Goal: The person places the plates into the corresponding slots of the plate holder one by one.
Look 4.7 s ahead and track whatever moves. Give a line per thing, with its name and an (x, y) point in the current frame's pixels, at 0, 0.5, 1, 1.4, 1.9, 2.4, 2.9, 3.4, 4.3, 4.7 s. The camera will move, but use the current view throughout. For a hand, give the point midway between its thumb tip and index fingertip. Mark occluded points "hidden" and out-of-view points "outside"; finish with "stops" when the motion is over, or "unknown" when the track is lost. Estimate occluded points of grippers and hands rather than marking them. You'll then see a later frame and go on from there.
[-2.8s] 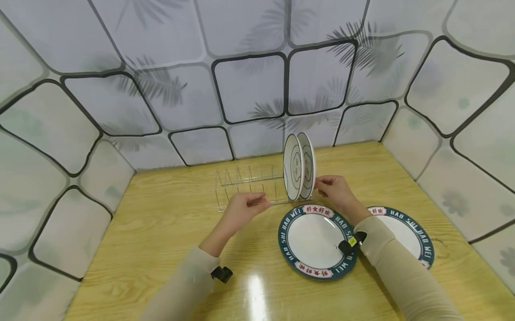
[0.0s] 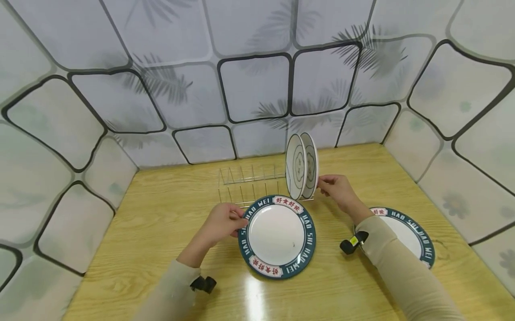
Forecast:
large teal-rimmed plate: (277, 236) (255, 212) (247, 189) (247, 178) (249, 164) (253, 155) (258, 150) (263, 154) (269, 168) (272, 174)
left hand: (247, 220) (224, 202) (215, 184) (215, 168) (220, 153) (224, 142) (235, 137) (241, 141) (255, 150) (261, 154)

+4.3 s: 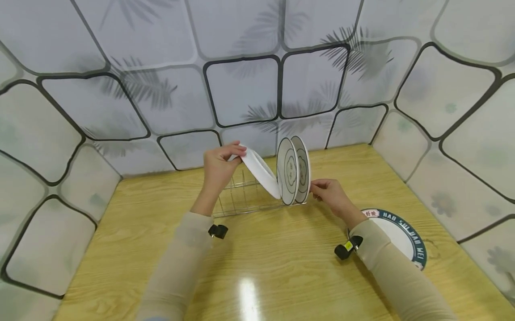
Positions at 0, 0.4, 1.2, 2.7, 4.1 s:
large teal-rimmed plate: (260, 173) (264, 177) (271, 178) (279, 175) (279, 176)
left hand: (245, 155) (251, 159) (261, 156) (278, 153) (217, 176)

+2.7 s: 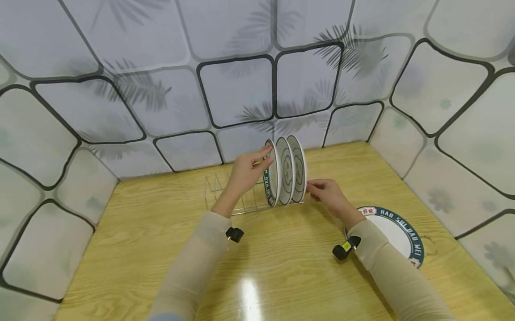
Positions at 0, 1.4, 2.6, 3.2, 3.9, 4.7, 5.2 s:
left hand: (273, 152) (212, 176) (209, 195) (216, 196) (221, 199) stops
right hand: (304, 185) (304, 185) (304, 185) (312, 183) (336, 184) (363, 200) (389, 209)

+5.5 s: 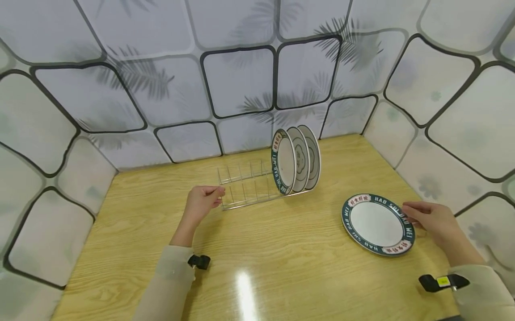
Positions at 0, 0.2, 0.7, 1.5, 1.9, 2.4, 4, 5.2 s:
small teal-rimmed plate: (378, 225) (378, 225) (378, 225) (371, 222) (369, 222) (366, 221) (333, 177) (287, 154)
right hand: (402, 205) (408, 212) (404, 221) (398, 218) (395, 220) (393, 217) (369, 166) (314, 142)

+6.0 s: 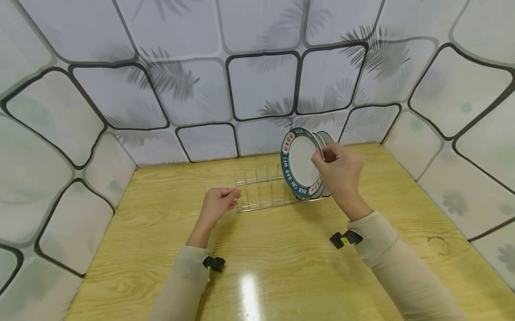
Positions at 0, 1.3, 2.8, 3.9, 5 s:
large teal-rimmed plate: (303, 162) (303, 162) (303, 162) (303, 162) (307, 174)
small teal-rimmed plate: (303, 164) (291, 174) (290, 171) (290, 172) (290, 181)
metal wire plate rack: (282, 187) (282, 187) (282, 187) (283, 191) (282, 204)
left hand: (239, 191) (239, 191) (239, 190) (239, 196) (248, 221)
right hand: (319, 152) (299, 158) (296, 157) (274, 194) (269, 210)

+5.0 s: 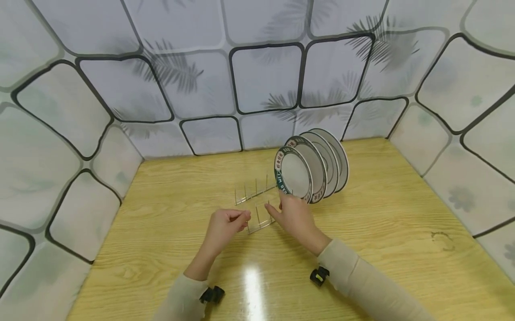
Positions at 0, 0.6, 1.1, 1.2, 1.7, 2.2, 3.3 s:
large teal-rimmed plate: (307, 167) (302, 169) (295, 170) (294, 170) (287, 169) (282, 168) hidden
small teal-rimmed plate: (293, 175) (291, 179) (288, 181) (287, 181) (284, 183) (280, 182) hidden
metal wire plate rack: (284, 198) (282, 205) (281, 211) (281, 212) (280, 212) (280, 212) hidden
left hand: (251, 214) (265, 236) (282, 248) (284, 250) (277, 253) (264, 230) unknown
right hand: (272, 204) (281, 213) (289, 218) (290, 219) (290, 213) (290, 208) unknown

